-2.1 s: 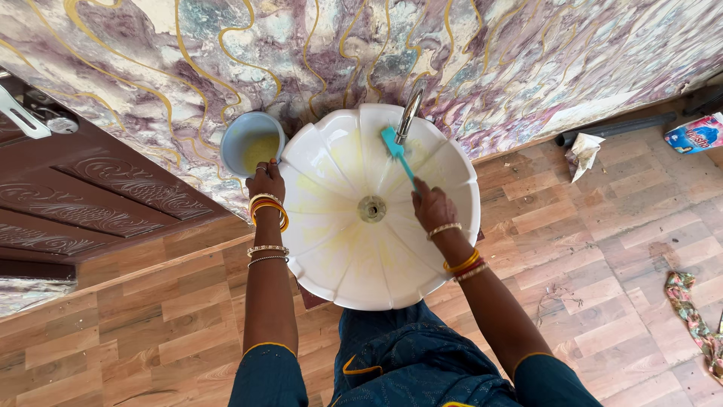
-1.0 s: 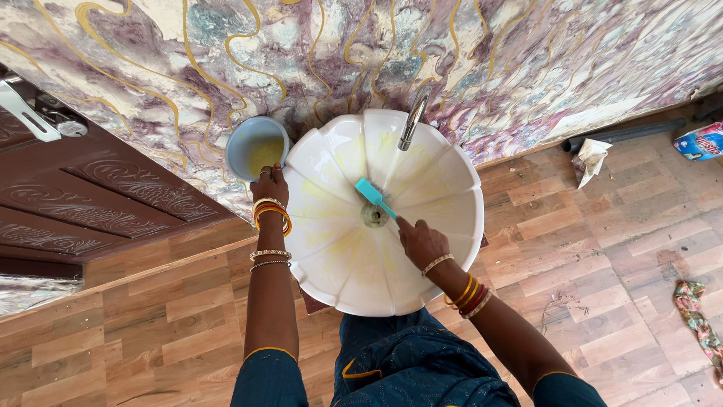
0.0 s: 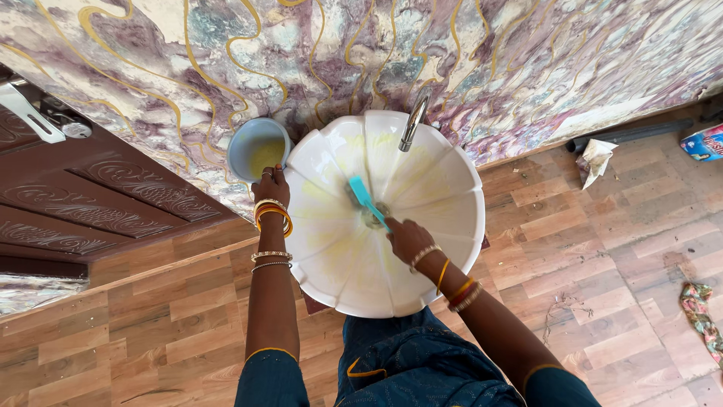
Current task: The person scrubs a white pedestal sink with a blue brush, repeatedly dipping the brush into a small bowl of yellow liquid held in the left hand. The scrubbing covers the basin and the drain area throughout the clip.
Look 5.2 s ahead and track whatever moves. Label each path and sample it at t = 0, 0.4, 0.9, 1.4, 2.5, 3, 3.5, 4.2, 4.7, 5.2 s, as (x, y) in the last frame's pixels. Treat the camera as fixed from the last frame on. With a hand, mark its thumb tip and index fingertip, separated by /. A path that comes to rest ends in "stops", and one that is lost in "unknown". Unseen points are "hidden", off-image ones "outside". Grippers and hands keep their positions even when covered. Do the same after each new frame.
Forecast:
turquoise scrub brush: (368, 202) (367, 208) (354, 214) (331, 216) (359, 239) (367, 234) (371, 228) (356, 282) (404, 278) (413, 272)
right hand: (388, 237)/(385, 221) (388, 242)/(383, 224) (379, 243)/(372, 226) (356, 243)/(350, 227) (380, 278)/(375, 253) (390, 270)/(385, 246) (388, 264)/(386, 242) (390, 315)/(379, 291) (429, 304)/(426, 284) (447, 302)/(440, 279)

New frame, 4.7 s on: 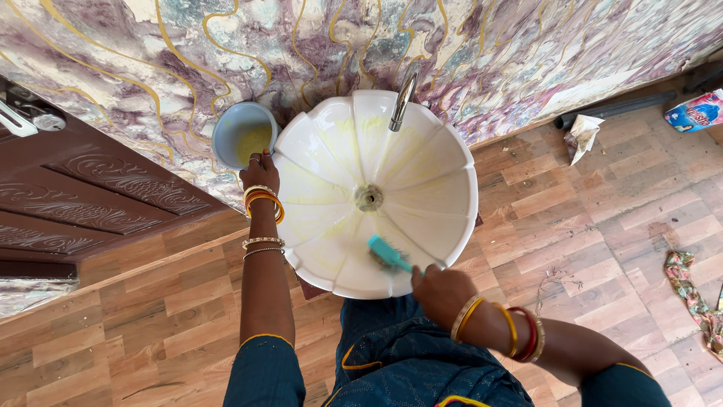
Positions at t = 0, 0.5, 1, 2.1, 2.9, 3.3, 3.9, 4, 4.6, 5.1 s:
turquoise scrub brush: (399, 261) (407, 255) (427, 212) (445, 166) (402, 173) (386, 176) (362, 144) (361, 175) (364, 193) (358, 183)
right hand: (425, 286)/(421, 266) (442, 283)/(435, 261) (453, 224)/(440, 214) (469, 200)/(460, 181) (416, 205)/(413, 186) (405, 209)/(402, 189) (383, 183)/(381, 162) (383, 216)/(378, 192) (382, 229)/(377, 207) (379, 211)/(373, 195)

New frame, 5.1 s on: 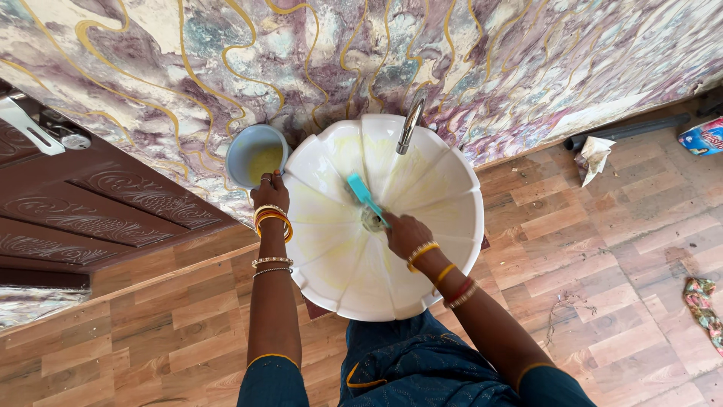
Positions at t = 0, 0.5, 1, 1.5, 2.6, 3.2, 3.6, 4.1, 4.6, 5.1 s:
turquoise scrub brush: (367, 200) (339, 208) (324, 184) (309, 213) (372, 227) (360, 256) (375, 225) (383, 235) (386, 233) (380, 224)
right hand: (387, 228)/(381, 212) (363, 240)/(360, 224) (334, 225)/(335, 205) (322, 254)/(321, 230) (385, 266)/(384, 241) (387, 284)/(379, 259) (389, 260)/(392, 253) (405, 262)/(407, 252) (406, 258)/(408, 247) (406, 257)/(399, 239)

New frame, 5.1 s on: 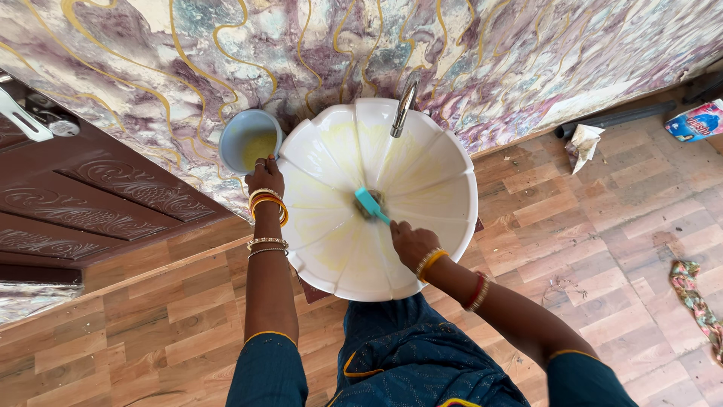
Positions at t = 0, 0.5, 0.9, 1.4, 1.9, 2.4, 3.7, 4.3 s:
turquoise scrub brush: (376, 210) (387, 210) (400, 203) (390, 198) (391, 190) (399, 177) (364, 165) (343, 169)
right hand: (403, 243)/(396, 225) (410, 238)/(406, 222) (428, 227)/(419, 212) (419, 222)/(409, 206) (407, 226)/(404, 206) (411, 210)/(412, 200) (376, 204)/(377, 181) (366, 201)/(359, 180)

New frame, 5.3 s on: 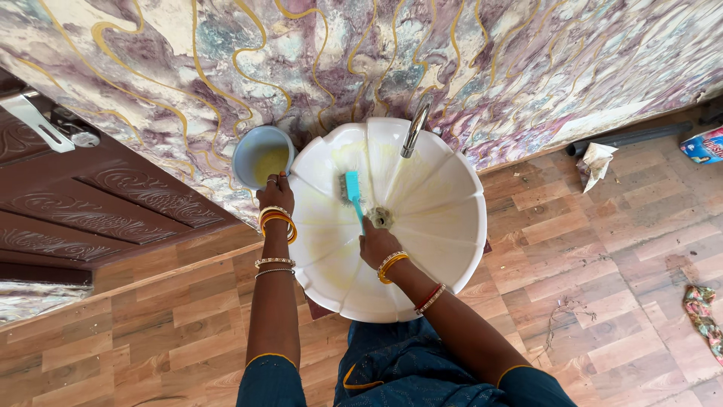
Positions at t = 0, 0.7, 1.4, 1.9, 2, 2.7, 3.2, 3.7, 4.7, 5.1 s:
turquoise scrub brush: (356, 200) (323, 226) (319, 248) (336, 280) (356, 262) (370, 257) (394, 269) (410, 272) (409, 243) (406, 228)
right hand: (355, 236)/(361, 213) (344, 258)/(340, 238) (339, 288)/(339, 267) (366, 324)/(361, 298) (374, 295)/(374, 271) (395, 285)/(390, 264) (417, 294)/(416, 277) (436, 297)/(438, 283) (439, 262)/(436, 246) (425, 228)/(429, 222)

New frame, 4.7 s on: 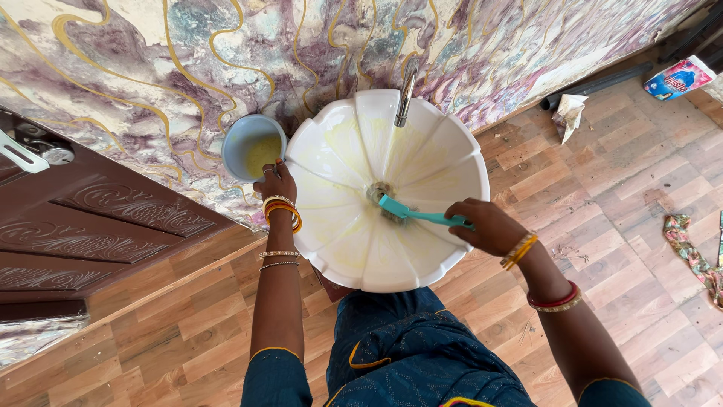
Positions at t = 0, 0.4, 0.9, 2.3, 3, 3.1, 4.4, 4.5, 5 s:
turquoise scrub brush: (420, 215) (413, 201) (423, 192) (412, 197) (428, 144) (424, 149) (383, 143) (383, 158) (383, 175)
right hand: (452, 229)/(447, 213) (433, 198)/(435, 192) (438, 189)/(439, 186) (426, 200)/(428, 192) (430, 170)/(436, 162) (426, 175)/(432, 166) (391, 165)/(395, 150) (388, 181)/(393, 166) (389, 193)/(394, 183)

